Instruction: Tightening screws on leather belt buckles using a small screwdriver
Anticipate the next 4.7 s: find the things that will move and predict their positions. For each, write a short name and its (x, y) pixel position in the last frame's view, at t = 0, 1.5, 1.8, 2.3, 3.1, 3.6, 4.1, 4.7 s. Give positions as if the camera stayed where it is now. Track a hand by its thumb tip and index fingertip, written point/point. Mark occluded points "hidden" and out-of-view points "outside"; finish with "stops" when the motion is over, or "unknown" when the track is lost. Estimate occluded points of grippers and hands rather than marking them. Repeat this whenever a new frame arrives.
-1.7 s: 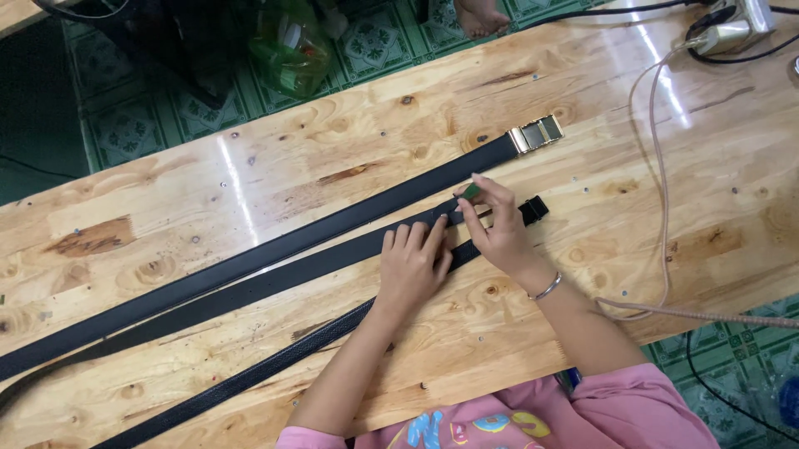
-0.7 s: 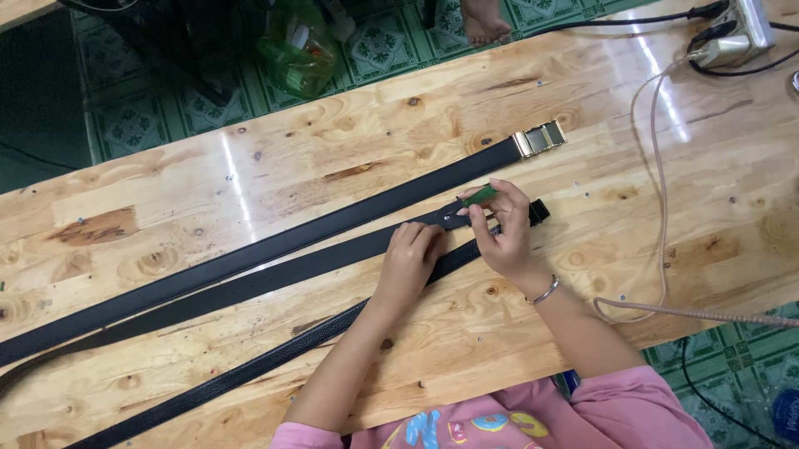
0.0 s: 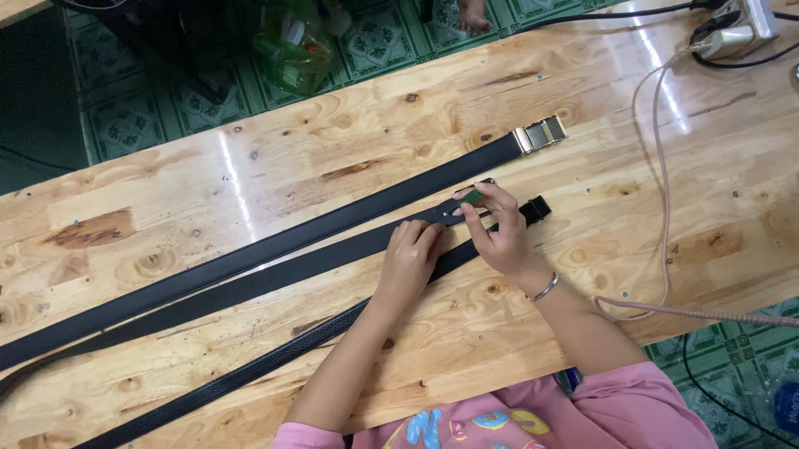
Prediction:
right hand: (465, 206)/(476, 183) (478, 204)/(470, 181) stops

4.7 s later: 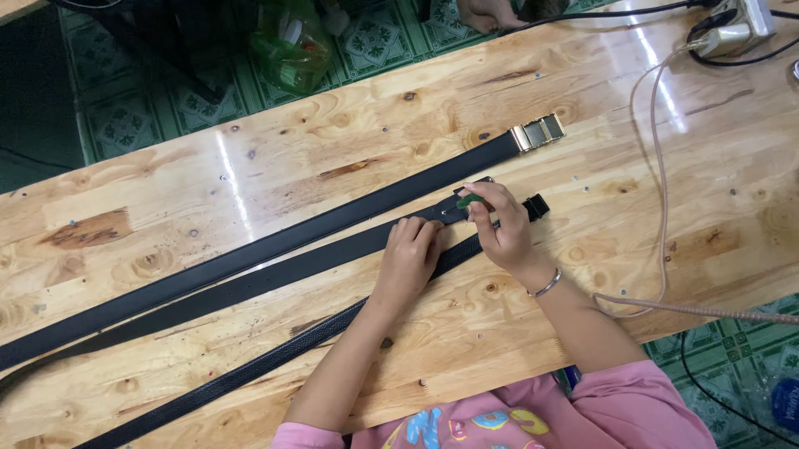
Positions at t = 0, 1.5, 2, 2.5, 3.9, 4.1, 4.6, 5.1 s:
small green-handled screwdriver: (467, 202) (474, 204) (473, 207) (466, 211) (533, 190) (510, 201) (471, 217) (468, 230)
right hand: (476, 203)/(470, 187) (482, 206)/(476, 191) (482, 206)/(475, 190) (457, 215)/(455, 195) (518, 175)/(500, 176) (497, 185)/(478, 189) (456, 210)/(443, 211) (454, 221)/(441, 224)

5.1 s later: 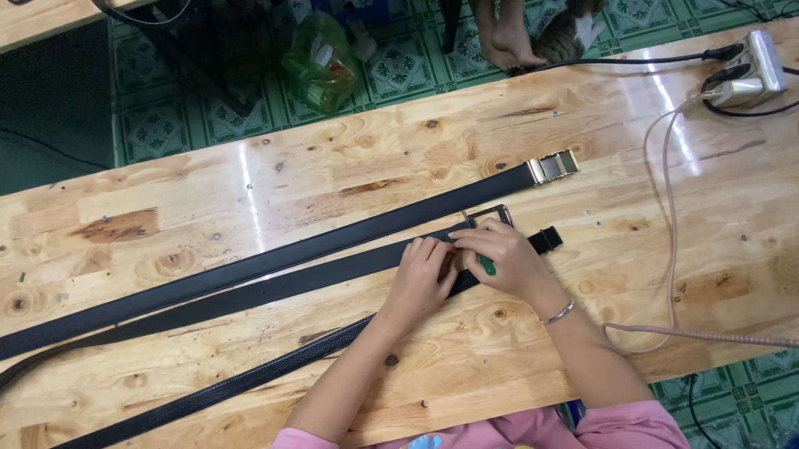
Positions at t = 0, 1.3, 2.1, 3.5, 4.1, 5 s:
small green-handled screwdriver: (482, 254) (517, 215) (497, 222) stops
left hand: (453, 263)/(453, 254) (454, 261)/(461, 232) (449, 252)/(449, 233) stops
right hand: (469, 245)/(455, 247) (501, 216)/(523, 194) (484, 225)/(495, 204) (482, 229)/(481, 202) (488, 227)/(489, 201) (488, 228)/(489, 200)

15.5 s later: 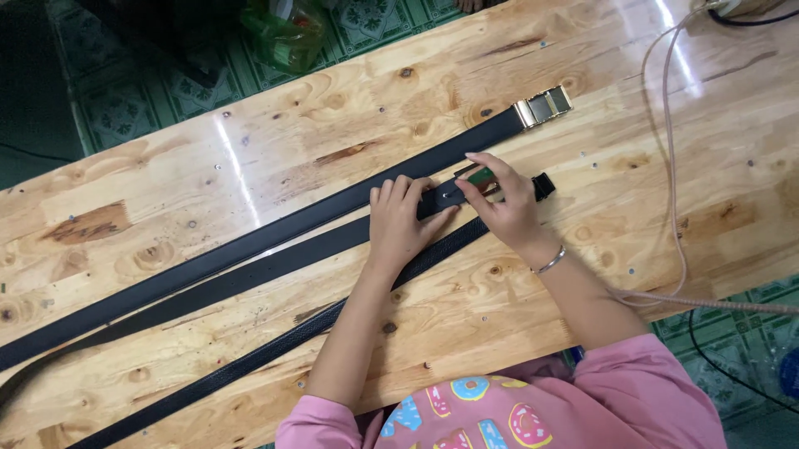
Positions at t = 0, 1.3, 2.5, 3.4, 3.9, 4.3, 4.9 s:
small green-handled screwdriver: (476, 181) (587, 128) (576, 143) (583, 170) (588, 193) (591, 197) (599, 213)
left hand: (453, 211)/(433, 187) (452, 203)/(440, 169) (447, 213)/(441, 209) (441, 220)/(441, 214) (439, 219)/(443, 207) (440, 224)/(445, 213) (443, 236)/(443, 224)
right hand: (460, 179)/(470, 155) (602, 107)/(598, 98) (608, 110)/(597, 104) (608, 136)/(596, 132) (619, 160)/(605, 153) (625, 164)/(608, 157) (627, 177)/(609, 176)

